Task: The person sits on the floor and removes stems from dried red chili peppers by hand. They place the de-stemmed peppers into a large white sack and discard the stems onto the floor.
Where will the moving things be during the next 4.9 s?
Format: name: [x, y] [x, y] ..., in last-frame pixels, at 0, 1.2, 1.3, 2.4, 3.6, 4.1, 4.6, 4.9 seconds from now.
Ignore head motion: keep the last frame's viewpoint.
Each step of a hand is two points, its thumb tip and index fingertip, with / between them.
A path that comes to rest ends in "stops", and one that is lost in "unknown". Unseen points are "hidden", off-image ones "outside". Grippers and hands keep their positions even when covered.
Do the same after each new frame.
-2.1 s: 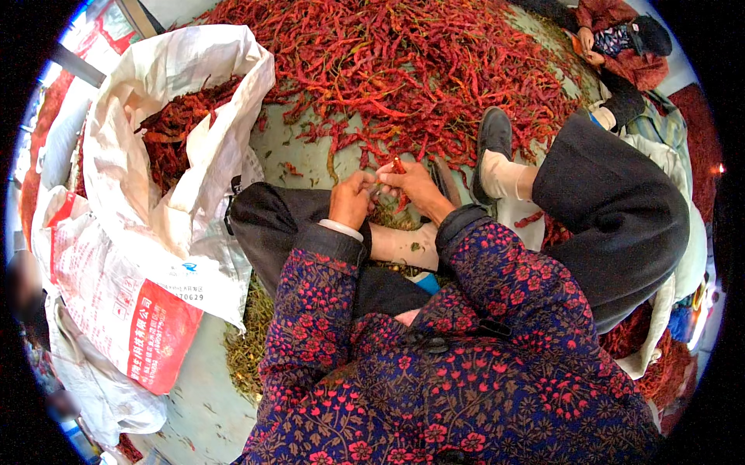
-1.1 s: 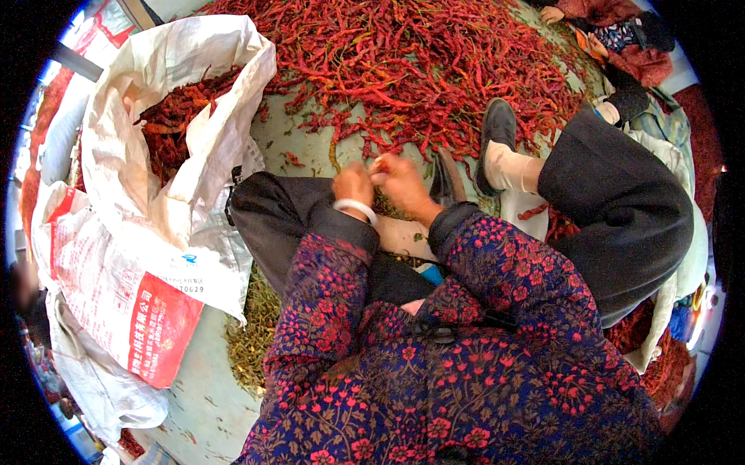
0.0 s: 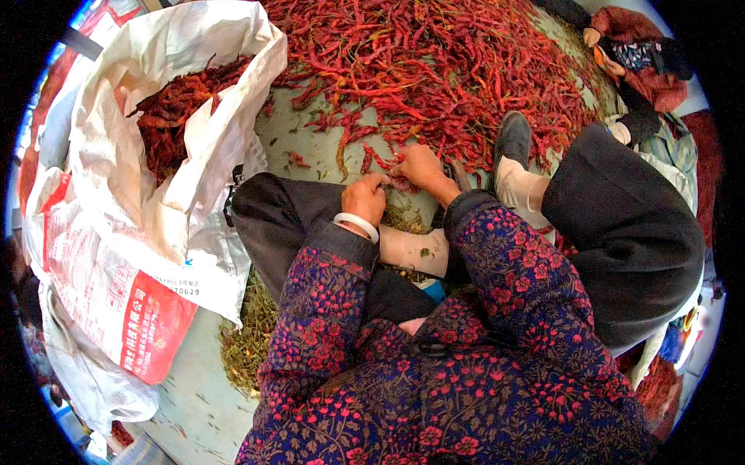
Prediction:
bunch of dried red chili peppers: [399, 170] [419, 147] [423, 147] [410, 184] [449, 203] [441, 209] [448, 188] [444, 182]
left hand: [375, 188]/[381, 178] [367, 166]/[373, 160] [366, 165]/[371, 158] [382, 187]/[394, 174] [365, 170]/[369, 166] [352, 178]/[358, 177] [361, 184]/[358, 175] [364, 191]/[358, 177]
right hand: [393, 170]/[399, 160] [405, 147]/[411, 152] [409, 144]/[411, 151] [398, 187]/[410, 193] [443, 166]/[441, 174] [440, 163]/[438, 174] [446, 143]/[438, 153] [440, 137]/[431, 148]

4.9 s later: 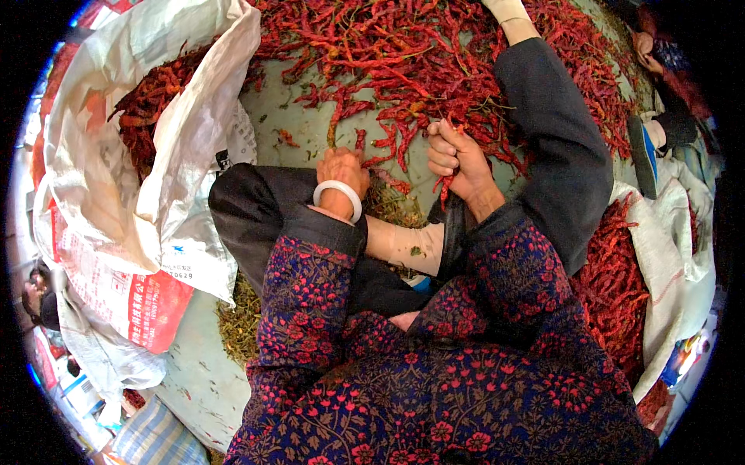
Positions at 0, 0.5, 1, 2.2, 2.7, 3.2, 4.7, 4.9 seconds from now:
bunch of dried red chili peppers: [447, 174] [436, 159] [448, 141] [434, 144] [436, 147] [431, 150] [426, 163] [444, 164]
left hand: [363, 172]/[357, 156] [361, 159]/[366, 155] [356, 160]/[365, 151] [370, 137]/[369, 128] [386, 155]/[394, 146] [384, 156]/[395, 147] [348, 167]/[343, 161] [343, 166]/[346, 155]
right hand: [447, 120]/[435, 132] [423, 123]/[408, 122] [439, 112]/[433, 111] [413, 129]/[418, 132] [423, 120]/[422, 121] [421, 120]/[416, 126] [407, 146]/[411, 150] [437, 131]/[436, 138]

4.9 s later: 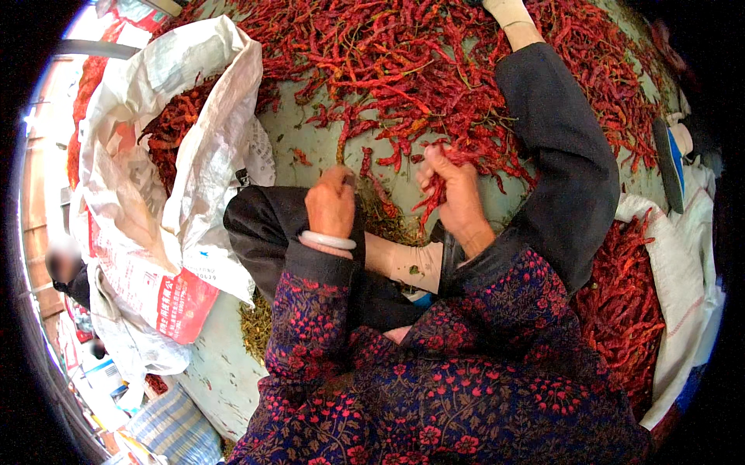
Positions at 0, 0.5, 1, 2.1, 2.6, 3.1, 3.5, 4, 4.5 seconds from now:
bunch of dried red chili peppers: [438, 184] [439, 186] [433, 187] [442, 169] [443, 172] [443, 171] [430, 173] stops
left hand: [346, 185]/[349, 175] [399, 230]/[410, 223] [376, 169]/[378, 159] [401, 160]/[391, 154] [403, 152]/[392, 151] [396, 158]/[386, 156] [343, 163]/[353, 165] [389, 178]/[397, 174] [389, 181]/[398, 178]
right hand: [430, 150]/[430, 157] [443, 136]/[453, 151] [434, 135]/[435, 148] [450, 131]/[442, 136] [447, 131]/[452, 143] [442, 131]/[447, 144] [417, 144]/[412, 143] [408, 157]/[409, 145] [409, 157]/[416, 146]

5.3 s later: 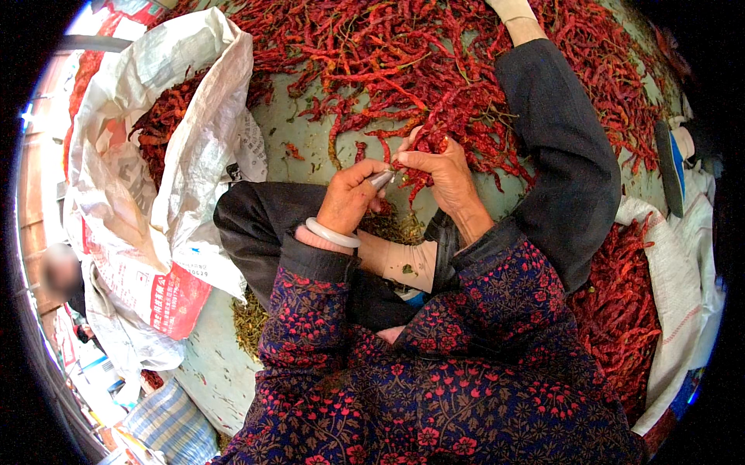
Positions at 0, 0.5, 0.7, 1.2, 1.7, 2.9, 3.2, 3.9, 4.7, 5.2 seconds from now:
bunch of dried red chili peppers: [421, 167] [422, 154] [423, 162] [451, 163] [446, 168] [439, 164] [427, 166] [427, 167] [423, 187] [423, 188]
orange-red dried chili pepper: hidden hidden hidden hidden hidden [379, 136] [365, 135] [416, 142] [408, 162] hidden
left hand: [383, 176]/[391, 173] [381, 178]/[388, 172] [376, 177]/[374, 168] [384, 213]/[397, 201] [386, 157]/[396, 145] [356, 160]/[362, 147] [353, 169]/[352, 153] [359, 188]/[374, 167] [383, 173]/[389, 160] [394, 175]/[397, 167]
right hand: [404, 155]/[409, 144] [397, 163]/[406, 149] [394, 169]/[407, 154] [452, 130]/[452, 123] [446, 122]/[445, 139] [433, 129]/[433, 130] [415, 137]/[414, 135] [424, 138]/[425, 134] [409, 167]/[409, 167] [410, 169]/[410, 166]

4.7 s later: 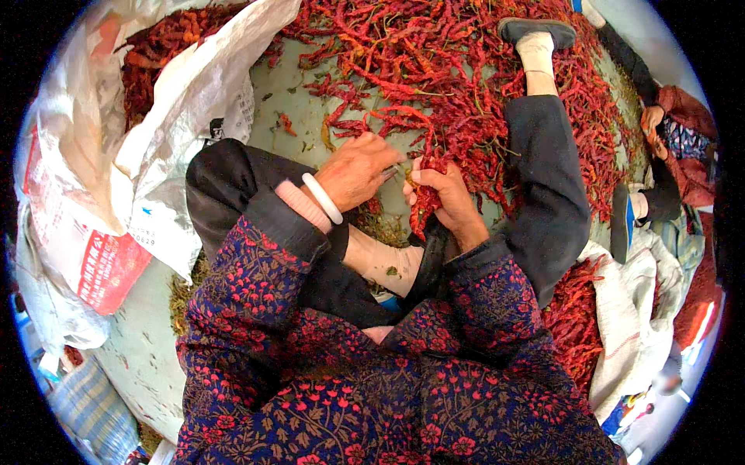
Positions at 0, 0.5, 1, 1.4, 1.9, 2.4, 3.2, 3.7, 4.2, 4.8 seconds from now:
bunch of dried red chili peppers: [426, 194] [425, 195] [424, 195] [418, 199] [426, 200] [437, 203] [417, 160] [408, 144] [461, 156] [450, 174]
left hand: [388, 171]/[398, 160] [397, 176]/[401, 168] [396, 178]/[393, 174] [387, 166]/[382, 164] [398, 201]/[396, 198] [409, 242]/[410, 241] [406, 231]/[408, 230] [404, 222]/[406, 223] [386, 148]/[395, 134] [397, 158]/[409, 144]
right hand: [418, 171]/[416, 172] [418, 174]/[415, 171] [414, 176]/[412, 176] [406, 183]/[406, 185] [426, 179]/[427, 164] [444, 173]/[438, 161] [396, 144]/[400, 148] [396, 132]/[406, 125] [465, 130]/[450, 122] [449, 165]/[431, 152]

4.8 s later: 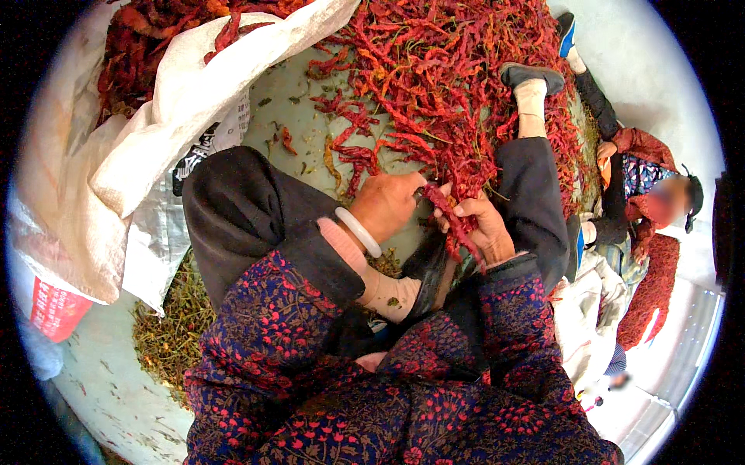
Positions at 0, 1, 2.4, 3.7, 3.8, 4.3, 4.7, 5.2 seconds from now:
bunch of dried red chili peppers: [459, 219] [465, 206] [436, 203] [427, 241] [431, 235] [377, 150] [402, 148] [459, 193]
left hand: [408, 196]/[420, 183] [421, 250]/[422, 247] [414, 195]/[419, 195] [378, 171]/[382, 166] [382, 174]/[386, 169] [403, 249]/[408, 244] [403, 243]/[402, 239] [398, 178]/[404, 177]
right hand: [460, 211]/[441, 194] [459, 189]/[448, 164] [433, 170]/[425, 164] [422, 208]/[422, 192] [427, 205]/[428, 189] [371, 160]/[372, 138] [388, 142]/[389, 124] [460, 154]/[463, 142]

